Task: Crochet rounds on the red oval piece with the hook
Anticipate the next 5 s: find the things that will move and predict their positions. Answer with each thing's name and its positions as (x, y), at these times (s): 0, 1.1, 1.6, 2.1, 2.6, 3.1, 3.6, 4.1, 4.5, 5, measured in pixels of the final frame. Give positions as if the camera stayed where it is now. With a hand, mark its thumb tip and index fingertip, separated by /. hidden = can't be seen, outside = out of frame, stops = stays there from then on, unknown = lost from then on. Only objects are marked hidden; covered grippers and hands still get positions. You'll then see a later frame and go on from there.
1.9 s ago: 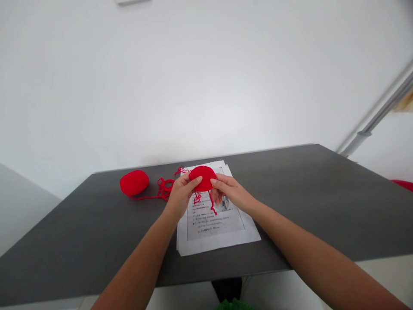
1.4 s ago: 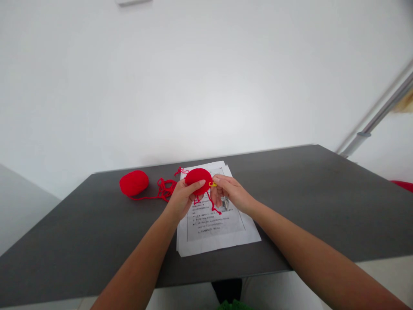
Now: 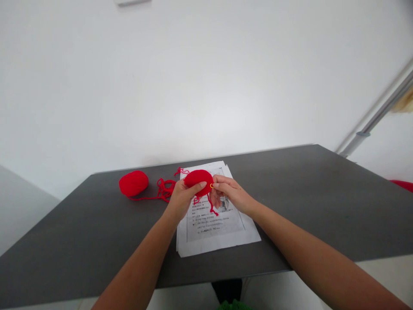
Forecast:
left hand: (206, 183)/(206, 180) (207, 184)/(207, 182) (208, 185)/(207, 184) (208, 185)/(208, 186) (208, 186)/(209, 187) (210, 188)/(211, 189) (210, 189)/(211, 193) (210, 189)/(211, 189) stops

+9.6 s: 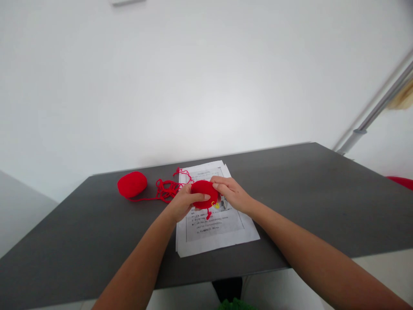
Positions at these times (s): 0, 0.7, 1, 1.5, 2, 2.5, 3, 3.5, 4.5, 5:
left hand: (211, 198)/(210, 195) (212, 199)/(211, 196) (213, 198)/(211, 195) (208, 189)/(206, 185) (210, 191)/(206, 187) (210, 191)/(206, 188) (210, 192)/(206, 189) (210, 193)/(207, 189) stops

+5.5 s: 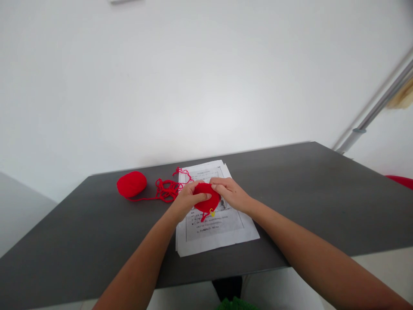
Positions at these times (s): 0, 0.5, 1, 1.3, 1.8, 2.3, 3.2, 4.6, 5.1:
left hand: (211, 196)/(208, 192) (211, 197)/(207, 193) (212, 197)/(209, 194) (212, 199)/(209, 195) (212, 200)/(209, 197) (211, 190)/(206, 192) stops

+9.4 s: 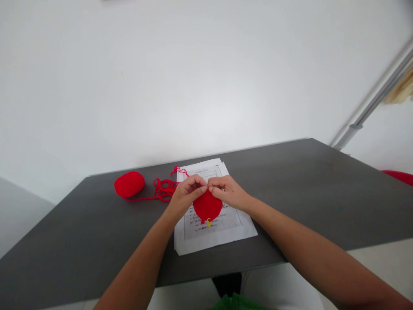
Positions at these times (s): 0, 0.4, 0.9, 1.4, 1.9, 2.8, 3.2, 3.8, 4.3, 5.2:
red oval crochet piece with yellow stitch marker: (208, 204) (206, 204) (207, 201) (207, 201) (207, 201) (208, 201) (208, 201) (208, 203) (208, 204) (204, 194)
left hand: (208, 187)/(205, 188) (207, 186)/(204, 187) (206, 186)/(205, 185) (206, 188)/(204, 187) (206, 188)/(202, 188) (205, 186)/(203, 188) (204, 183)/(202, 189) (205, 187)/(205, 186) (208, 186)/(204, 187) (201, 181)/(199, 183)
right hand: (212, 191)/(220, 194) (211, 189)/(218, 196) (212, 187)/(217, 194) (212, 186)/(216, 193) (211, 187)/(216, 195) (211, 186)/(215, 193) (211, 186)/(216, 193) (210, 189)/(215, 195) (209, 189)/(216, 195) (221, 190)/(224, 191)

